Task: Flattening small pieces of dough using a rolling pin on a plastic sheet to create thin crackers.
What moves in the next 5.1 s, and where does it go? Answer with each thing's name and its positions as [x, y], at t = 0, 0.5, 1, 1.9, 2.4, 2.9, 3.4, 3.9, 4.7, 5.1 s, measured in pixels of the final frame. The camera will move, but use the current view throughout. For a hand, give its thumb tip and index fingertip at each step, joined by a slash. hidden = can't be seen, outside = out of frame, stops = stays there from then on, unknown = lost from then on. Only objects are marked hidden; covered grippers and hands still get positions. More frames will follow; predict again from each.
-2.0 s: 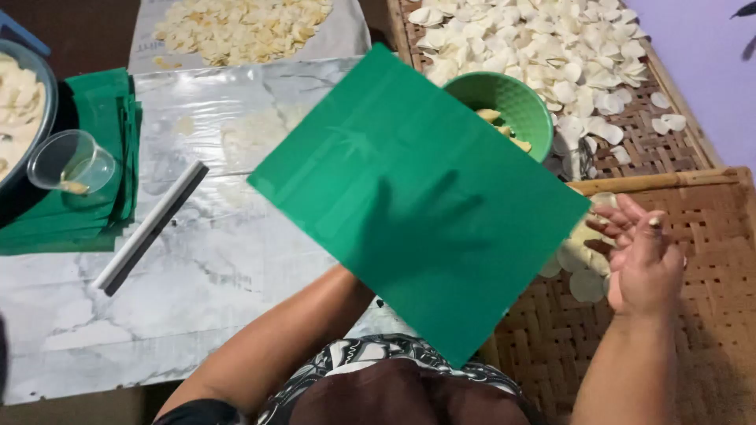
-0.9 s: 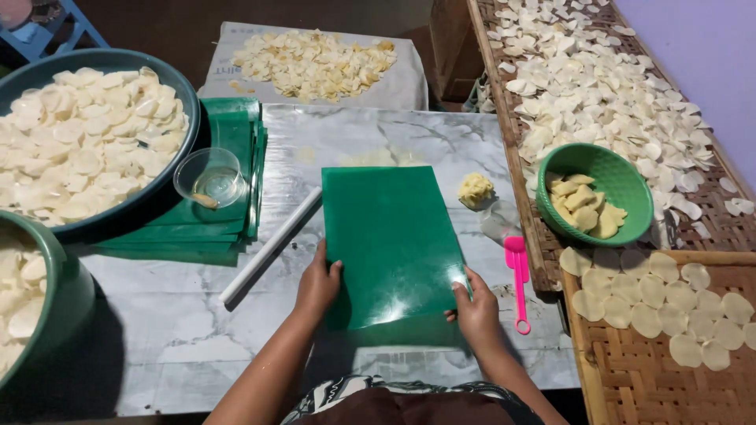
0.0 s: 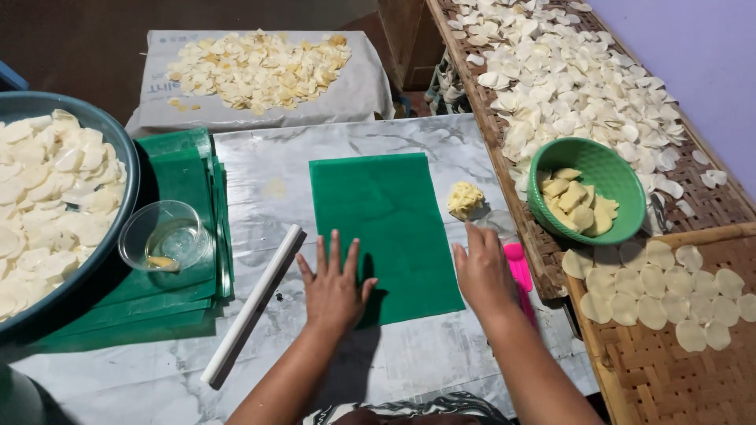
piece of yellow dough: [465, 199] [447, 197] [427, 206] [386, 224] [380, 218] [395, 246] [388, 228] stops
white rolling pin: [252, 303] [252, 303] [252, 303] [252, 303] [252, 303] [252, 303] [248, 305] [365, 242] [392, 224] [389, 221]
left hand: [375, 281]/[356, 241] [389, 286]/[374, 251] [392, 292]/[375, 252] [393, 292]/[375, 253] [395, 297]/[377, 255] [368, 280]/[355, 246] [256, 312]/[241, 300] [374, 247]/[370, 234] [364, 216]/[356, 187] [359, 214]/[351, 184]
right hand: [455, 249]/[467, 225] [454, 202]/[448, 185] [369, 178]/[382, 153] [367, 219]/[377, 184] [370, 183]/[389, 155] [392, 257]/[398, 236] [379, 244]/[403, 208] [389, 234]/[413, 233] [419, 212]/[429, 218] [412, 212]/[426, 186]

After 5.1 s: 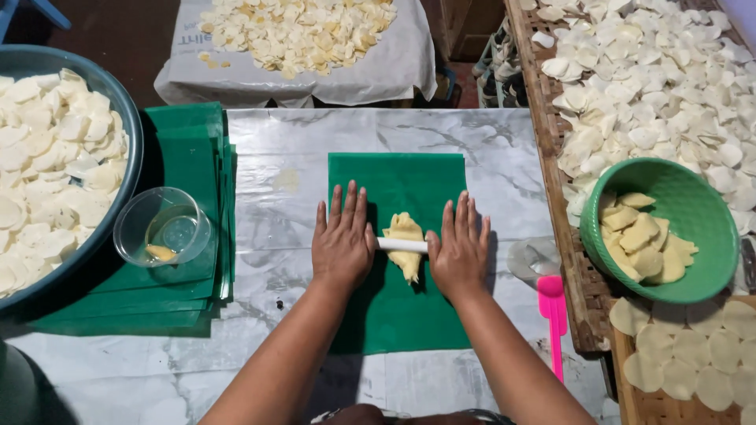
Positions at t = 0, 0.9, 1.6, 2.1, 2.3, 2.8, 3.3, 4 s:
white rolling pin: [399, 244] [400, 246] [401, 250] [400, 242] [402, 244] [400, 259] [399, 268] [399, 283]
left hand: [368, 227]/[363, 191] [370, 222]/[360, 186] [370, 223]/[359, 187] [366, 213]/[355, 179] [371, 214]/[357, 182] [368, 225]/[357, 191] [366, 239]/[353, 207] [363, 280]/[342, 250]
right hand: [428, 231]/[447, 202] [422, 223]/[448, 196] [429, 228]/[450, 199] [428, 212]/[440, 189] [429, 215]/[443, 233] [436, 242]/[447, 208] [423, 247]/[435, 220] [416, 292]/[435, 258]

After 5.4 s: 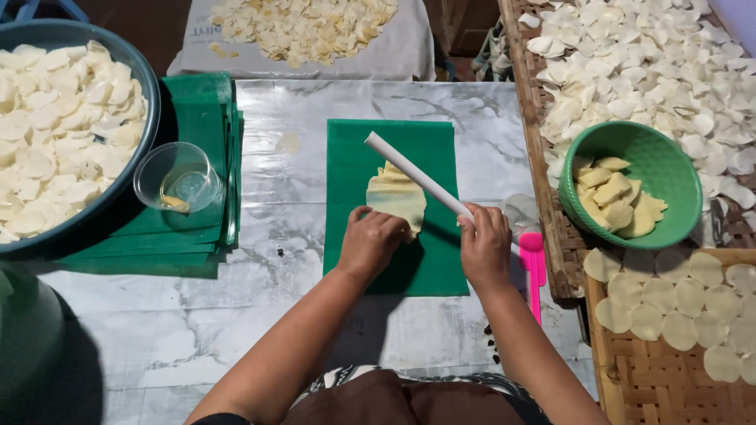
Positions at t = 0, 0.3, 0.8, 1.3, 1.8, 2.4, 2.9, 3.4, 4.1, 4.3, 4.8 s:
white rolling pin: [430, 187] [422, 198] [398, 221] [398, 221] [398, 213] [399, 215] [395, 214] [396, 222] [393, 214] [393, 224] [395, 225]
left hand: [405, 239]/[405, 228] [390, 226]/[391, 205] [369, 201]/[355, 172] [365, 194]/[353, 166] [365, 199]/[352, 172] [367, 204]/[352, 177] [359, 189]/[346, 159] [362, 214]/[348, 188] [360, 197]/[347, 168] [361, 213]/[349, 183] [362, 222]/[352, 190]
right hand: [460, 218]/[464, 210] [461, 223]/[462, 215] [426, 212]/[430, 190] [420, 209]/[436, 183] [422, 224]/[427, 200] [428, 226]/[427, 207] [416, 198]/[431, 170] [416, 233]/[424, 209] [412, 204]/[431, 176] [413, 221]/[435, 191] [418, 225]/[437, 193]

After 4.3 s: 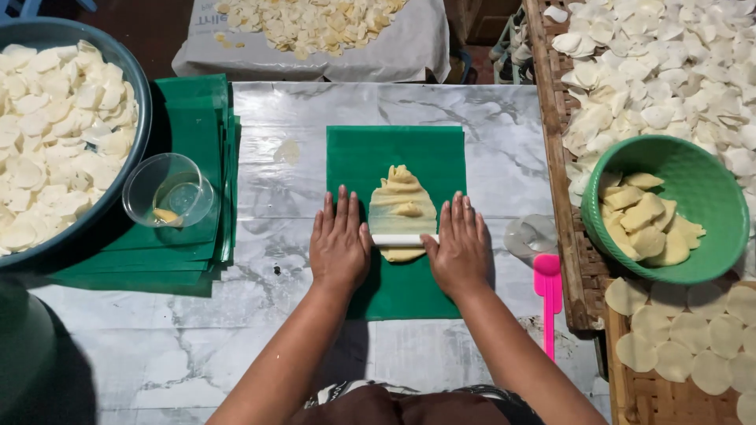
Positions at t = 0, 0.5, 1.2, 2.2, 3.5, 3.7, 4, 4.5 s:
white rolling pin: [399, 240] [402, 241] [402, 250] [402, 249] [410, 196] [410, 195] [409, 188] [409, 195]
left hand: [366, 227]/[354, 195] [366, 237]/[356, 202] [368, 230]/[359, 196] [375, 239]/[361, 205] [378, 169]/[366, 141] [380, 166]/[368, 136] [378, 160]/[362, 132] [376, 167]/[363, 137]
right hand: [421, 236]/[445, 204] [425, 242]/[447, 209] [433, 231]/[444, 235] [422, 245]/[444, 208] [440, 176]/[454, 192] [441, 176]/[452, 190] [437, 170]/[453, 184] [439, 169]/[452, 146]

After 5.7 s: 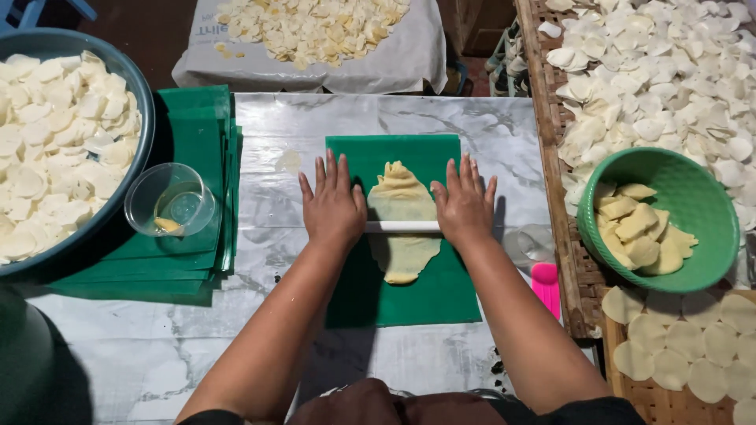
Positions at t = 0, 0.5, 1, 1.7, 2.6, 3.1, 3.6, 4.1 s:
white rolling pin: [402, 227] [401, 242] [401, 245] [400, 269] [426, 251] [399, 270] stops
left hand: [359, 190]/[343, 158] [365, 223]/[355, 189] [364, 241]/[354, 208] [368, 271]/[359, 235] [333, 251]/[341, 236] [357, 243]/[352, 215] [358, 241]/[352, 210] [357, 239]/[350, 206]
right hand: [432, 185]/[450, 164] [432, 229]/[445, 199] [429, 244]/[448, 211] [426, 274]/[440, 239] [461, 272]/[462, 254] [426, 282]/[431, 253] [435, 283]/[430, 266] [434, 282]/[431, 266]

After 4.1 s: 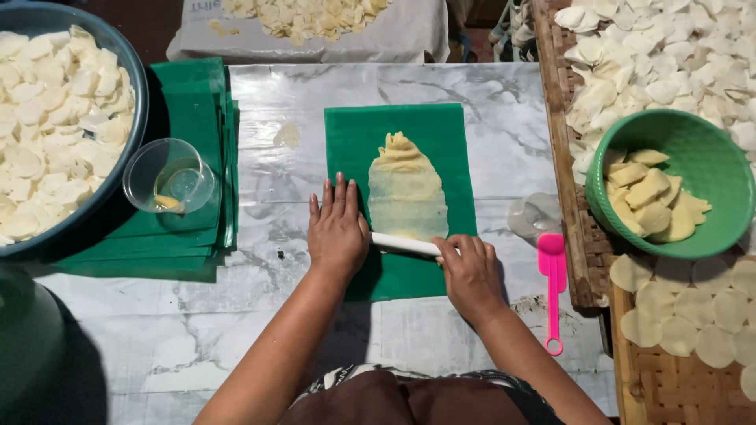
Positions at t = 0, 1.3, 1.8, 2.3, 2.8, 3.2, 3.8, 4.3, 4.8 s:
white rolling pin: [405, 244] [404, 253] [403, 226] [406, 234] [404, 245] [400, 242] [397, 221] [400, 263] [399, 220]
left hand: [360, 217]/[352, 184] [364, 241]/[353, 208] [363, 184]/[345, 154] [367, 218]/[354, 190] [365, 219]/[353, 188] [363, 218]/[351, 184] [349, 173]/[332, 145] [360, 271]/[352, 235] [370, 229]/[351, 196]
right hand: [439, 258]/[435, 242] [430, 257]/[446, 220] [424, 191]/[438, 159] [425, 242]/[443, 204] [423, 241]/[437, 204] [419, 228]/[437, 194] [415, 179]/[434, 145] [432, 267]/[441, 232] [413, 239]/[439, 198]

